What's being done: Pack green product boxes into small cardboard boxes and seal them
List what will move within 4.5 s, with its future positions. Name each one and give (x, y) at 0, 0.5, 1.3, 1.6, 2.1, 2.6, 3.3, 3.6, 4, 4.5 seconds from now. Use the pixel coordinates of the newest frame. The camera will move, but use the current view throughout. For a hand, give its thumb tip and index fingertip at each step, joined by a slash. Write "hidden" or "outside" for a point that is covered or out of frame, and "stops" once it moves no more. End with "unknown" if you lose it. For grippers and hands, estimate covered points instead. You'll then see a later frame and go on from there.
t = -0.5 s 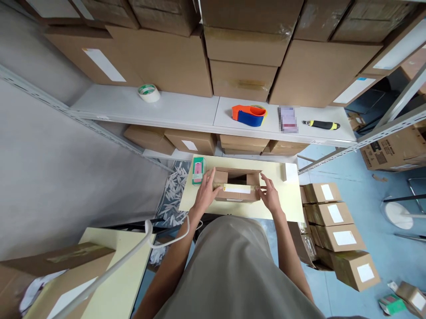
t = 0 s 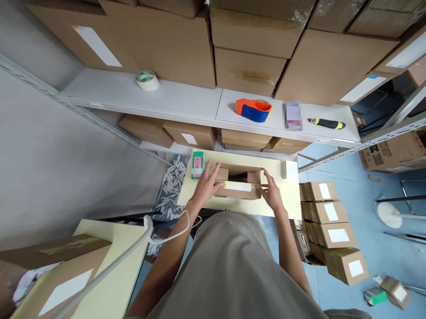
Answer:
orange and blue tape dispenser: (254, 111) (254, 111) (250, 108) (250, 112) (240, 172) (232, 187) (231, 191) (232, 192) (245, 187) (245, 177)
left hand: (222, 182)/(220, 163) (218, 180)/(220, 178) (237, 129)/(240, 122) (232, 152)/(234, 146) (231, 186)/(231, 185) (212, 176)/(222, 175) (220, 186)/(221, 183) (219, 181)/(218, 184) (200, 176)/(200, 179) (204, 174)/(203, 178)
right hand: (259, 186)/(263, 170) (257, 183)/(256, 185) (249, 114)/(254, 107) (248, 122)/(253, 115) (235, 179)/(235, 176) (233, 195)/(236, 191) (235, 200)/(238, 194) (231, 197)/(240, 196) (242, 190)/(255, 191) (242, 179)/(253, 183)

